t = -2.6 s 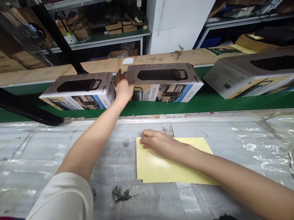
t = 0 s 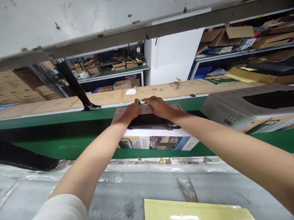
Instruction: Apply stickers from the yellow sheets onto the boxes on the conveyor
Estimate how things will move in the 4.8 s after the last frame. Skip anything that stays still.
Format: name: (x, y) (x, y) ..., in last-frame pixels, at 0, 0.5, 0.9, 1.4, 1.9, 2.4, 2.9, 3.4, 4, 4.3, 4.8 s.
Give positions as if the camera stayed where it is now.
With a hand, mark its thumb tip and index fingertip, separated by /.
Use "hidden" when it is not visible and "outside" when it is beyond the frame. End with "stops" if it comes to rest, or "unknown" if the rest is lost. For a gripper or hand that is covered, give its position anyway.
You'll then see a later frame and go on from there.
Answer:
printed speaker box: (155, 128) (149, 127) (153, 151) (153, 151) (153, 151) (153, 151) (153, 151) (133, 131) (129, 131) (127, 131) hidden
clear round sticker: hidden hidden hidden hidden hidden (169, 216) (204, 153) (173, 112) (164, 118) (162, 121) hidden
left hand: (138, 106)/(140, 104) (147, 108)/(142, 108) (156, 140)/(157, 136) outside/(159, 209) outside/(159, 209) outside/(159, 205) (169, 187)/(177, 195) (171, 122)/(161, 112) (167, 122)/(160, 111) (165, 122)/(159, 110) unknown
right hand: (148, 106)/(142, 102) (160, 134)/(157, 127) (174, 215)/outside (174, 215)/outside (172, 215)/outside (173, 219)/outside (205, 154)/(201, 142) (166, 113)/(173, 106) (155, 111)/(162, 114) (157, 111)/(158, 116) (174, 141)/(179, 143)

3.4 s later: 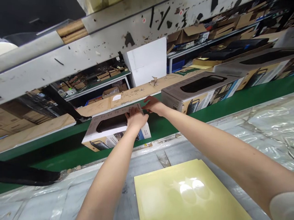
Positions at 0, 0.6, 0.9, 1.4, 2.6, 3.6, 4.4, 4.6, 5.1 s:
printed speaker box: (116, 128) (114, 129) (113, 130) hidden (99, 133) stops
printed speaker box: (200, 92) (200, 92) (200, 92) (200, 92) (200, 92) (188, 97) (183, 99) (182, 98) (179, 99)
clear round sticker: (145, 107) (141, 113) (141, 116) hidden hidden hidden hidden hidden hidden
clear round sticker: hidden hidden hidden hidden (154, 217) (203, 132) (181, 104) (177, 104) (173, 105)
right hand: (141, 109)/(144, 102) (134, 109)/(139, 110) (135, 108)/(137, 113) (148, 128)/(151, 128) outside (209, 132)/(205, 126) (187, 103)/(184, 103) (181, 103)/(176, 103) (175, 108)/(173, 97)

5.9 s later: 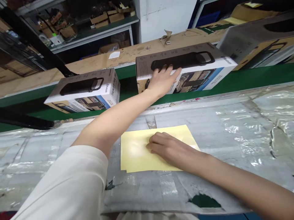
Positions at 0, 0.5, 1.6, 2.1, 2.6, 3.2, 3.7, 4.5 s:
printed speaker box: (184, 69) (176, 74) (166, 71) (163, 71) (161, 73) (159, 76) (147, 78) (147, 78)
clear round sticker: hidden (147, 145) (127, 62) (124, 67) (123, 75) hidden hidden hidden
left hand: (170, 78)/(179, 69) (142, 128)/(149, 122) (136, 71)/(133, 68) (132, 75)/(131, 67) (130, 76)/(128, 71) (129, 76)/(129, 78) (152, 137)/(158, 140) (149, 137)/(156, 140)
right hand: (152, 147)/(149, 151) (147, 144)/(146, 149) (128, 64)/(129, 56) (125, 70)/(121, 63) (126, 74)/(122, 77) (143, 127)/(138, 127) (142, 156)/(140, 162) (145, 162)/(142, 165)

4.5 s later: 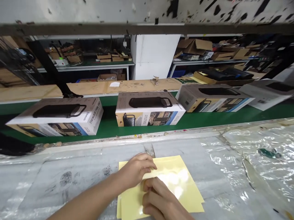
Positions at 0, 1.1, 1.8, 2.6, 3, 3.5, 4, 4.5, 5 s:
printed speaker box: (149, 109) (145, 111) (142, 110) (138, 110) (138, 110) (138, 110) (138, 110) (125, 110) (123, 111)
clear round sticker: (143, 202) (139, 87) (136, 91) hidden hidden hidden hidden hidden hidden
clear round sticker: hidden hidden hidden hidden hidden (160, 176) (193, 166) (172, 101) (157, 95)
left hand: (150, 169)/(158, 172) (135, 93)/(136, 93) (132, 91)/(133, 90) (152, 139)/(153, 138) (151, 173)/(153, 174) (151, 174)/(154, 173) (147, 172)/(153, 177) (161, 102)/(153, 96) (158, 101)/(151, 96)
right hand: (147, 202)/(144, 208) (140, 91)/(138, 86) (138, 93)/(135, 86) (162, 176)/(159, 182) (161, 175)/(160, 182) (163, 178)/(158, 180) (189, 160)/(192, 161) (168, 97)/(174, 95) (153, 93)/(154, 94)

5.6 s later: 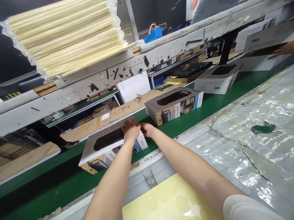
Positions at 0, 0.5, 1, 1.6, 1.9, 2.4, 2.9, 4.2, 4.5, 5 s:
printed speaker box: (113, 145) (112, 146) (94, 158) stops
printed speaker box: (174, 105) (174, 105) (174, 105) (174, 105) (174, 105) (174, 105) (174, 105) (162, 111) (159, 121) (159, 123)
clear round sticker: hidden hidden hidden hidden hidden hidden outside (198, 201) (181, 142) (157, 126)
left hand: (138, 123)/(135, 120) (143, 126)/(141, 132) (151, 199)/(152, 199) (152, 206)/(154, 203) (152, 205)/(154, 202) (153, 206)/(154, 202) (153, 206)/(154, 201) (161, 119)/(157, 109) (155, 130)/(152, 120) (155, 132)/(150, 123)
right hand: (134, 124)/(135, 126) (167, 167)/(173, 167) outside outside outside outside outside (201, 194)/(196, 188) (182, 143)/(179, 139) (160, 126)/(155, 126)

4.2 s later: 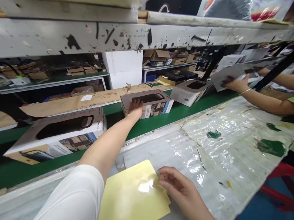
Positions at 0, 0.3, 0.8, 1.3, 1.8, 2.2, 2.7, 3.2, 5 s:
printed speaker box: (147, 104) (142, 113) (142, 114) (140, 114) (139, 116) (133, 119) (133, 119) (133, 119) (126, 120)
clear round sticker: (157, 182) (157, 134) (139, 116) (138, 116) hidden hidden hidden hidden hidden
clear round sticker: hidden hidden hidden hidden hidden hidden (134, 204) (142, 191) hidden
left hand: (144, 112)/(144, 101) (137, 120)/(136, 110) (136, 122)/(133, 113) (134, 123)/(131, 114) (131, 125)/(134, 115) (131, 162)/(135, 158) (128, 187)/(133, 187) (131, 192)/(135, 191) (96, 122)/(96, 116)
right hand: (161, 177)/(158, 172) (158, 135)/(156, 131) (142, 117)/(138, 116) (138, 119)/(138, 109) (133, 151)/(133, 154) (137, 205)/(136, 218) (139, 212)/(132, 218) (141, 184)/(149, 187) unknown

